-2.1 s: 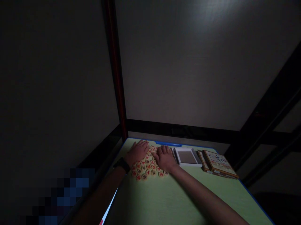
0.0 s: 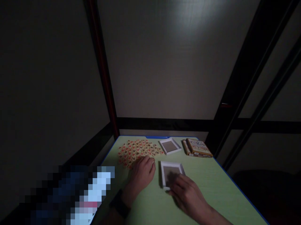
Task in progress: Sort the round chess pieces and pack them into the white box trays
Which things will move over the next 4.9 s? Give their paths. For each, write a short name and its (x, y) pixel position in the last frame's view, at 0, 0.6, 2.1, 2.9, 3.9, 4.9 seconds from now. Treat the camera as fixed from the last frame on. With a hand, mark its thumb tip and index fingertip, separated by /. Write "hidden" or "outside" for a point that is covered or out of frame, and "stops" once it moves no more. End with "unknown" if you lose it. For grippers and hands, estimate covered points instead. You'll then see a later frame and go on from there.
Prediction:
white box tray: (172, 174) (170, 187) stops
left hand: (153, 163)/(155, 164) (157, 171)/(157, 174) (152, 167)/(153, 170) (152, 168)/(154, 172) (135, 152)/(137, 150) (133, 149)/(135, 148)
right hand: (168, 189)/(170, 192) (174, 171)/(172, 170) (162, 162)/(156, 162) (160, 173)/(157, 171) (161, 171)/(158, 170) (165, 166)/(161, 166)

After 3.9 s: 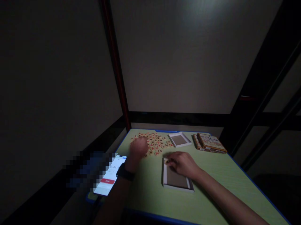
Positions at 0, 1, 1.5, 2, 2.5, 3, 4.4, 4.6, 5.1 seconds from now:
left hand: (145, 142)/(147, 142) (144, 140)/(145, 140) (168, 162)/(167, 160) (167, 164)/(168, 159) (165, 168)/(166, 161) (165, 167)/(166, 163) (167, 166)/(166, 163) (168, 165)/(166, 163) (166, 164)/(165, 163)
right hand: (170, 162)/(167, 161) (174, 158)/(171, 158) (175, 154)/(173, 155) (175, 162)/(170, 158) (168, 165)/(168, 159) (173, 165)/(165, 163) (175, 166)/(167, 162) (177, 164)/(170, 161) (163, 137)/(161, 138)

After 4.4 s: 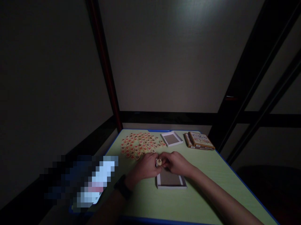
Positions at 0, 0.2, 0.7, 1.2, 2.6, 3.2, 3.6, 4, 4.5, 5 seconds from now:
round wooden chess piece: hidden hidden hidden hidden (164, 157) (163, 163) stops
right hand: (167, 165)/(159, 162) (169, 164)/(162, 160) (156, 137)/(154, 138) (147, 133)/(145, 134) (168, 159)/(161, 159) (169, 165)/(164, 165) (170, 165)/(163, 164) (170, 165)/(163, 164) (164, 153)/(159, 153) (133, 134)/(130, 133)

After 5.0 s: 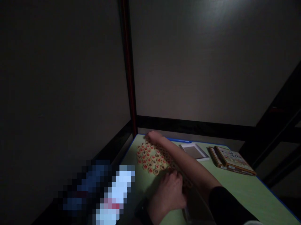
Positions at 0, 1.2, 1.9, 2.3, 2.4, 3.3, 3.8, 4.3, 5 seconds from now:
left hand: (185, 192)/(182, 181) (182, 186)/(180, 182) (182, 186)/(180, 182) (181, 188)/(180, 180) (181, 188)/(180, 178) (170, 169)/(171, 169) (173, 174)/(173, 169) (173, 174)/(173, 169) (170, 172)/(171, 167)
right hand: (148, 141)/(145, 140) (193, 182)/(189, 181) (189, 187)/(185, 183) (195, 190)/(186, 182) (196, 189)/(186, 178) (178, 150)/(175, 150) (163, 144)/(159, 143) (154, 148)/(153, 145) (157, 146)/(154, 139)

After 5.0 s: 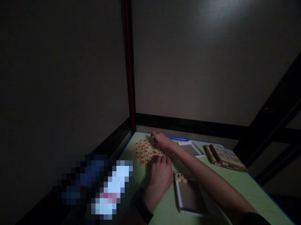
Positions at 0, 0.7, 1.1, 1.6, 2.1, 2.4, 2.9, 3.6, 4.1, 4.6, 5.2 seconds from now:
round wooden chess piece: (153, 137) (181, 168) (185, 166) (184, 170) (184, 172) (185, 173) (182, 176) (179, 181) (179, 185) hidden hidden
left hand: (167, 167)/(168, 163) (182, 163)/(180, 167) (182, 167)/(179, 161) (185, 171)/(182, 166) (188, 173)/(181, 167) (186, 171)/(180, 165) (168, 168)/(172, 169) (171, 171)/(176, 174) (174, 175)/(178, 174) (179, 185)/(181, 176) (178, 179)/(180, 177)
right hand: (155, 143)/(152, 137) (186, 174)/(182, 165) (189, 171)/(185, 163) (186, 176)/(184, 169) (184, 179)/(184, 169) (188, 177)/(184, 170) (181, 194)/(177, 191) (183, 186)/(180, 182) (195, 185)/(192, 187) (193, 185)/(194, 185) (197, 197)/(196, 195)

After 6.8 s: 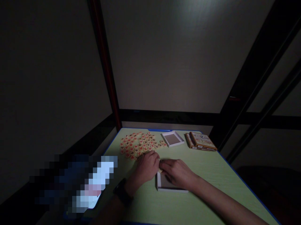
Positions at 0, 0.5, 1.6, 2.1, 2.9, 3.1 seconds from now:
right hand: (165, 172)/(160, 170) (166, 172)/(158, 167) (170, 151)/(165, 150) (160, 141)/(157, 142) (154, 141)/(152, 140) (154, 138)/(151, 136)

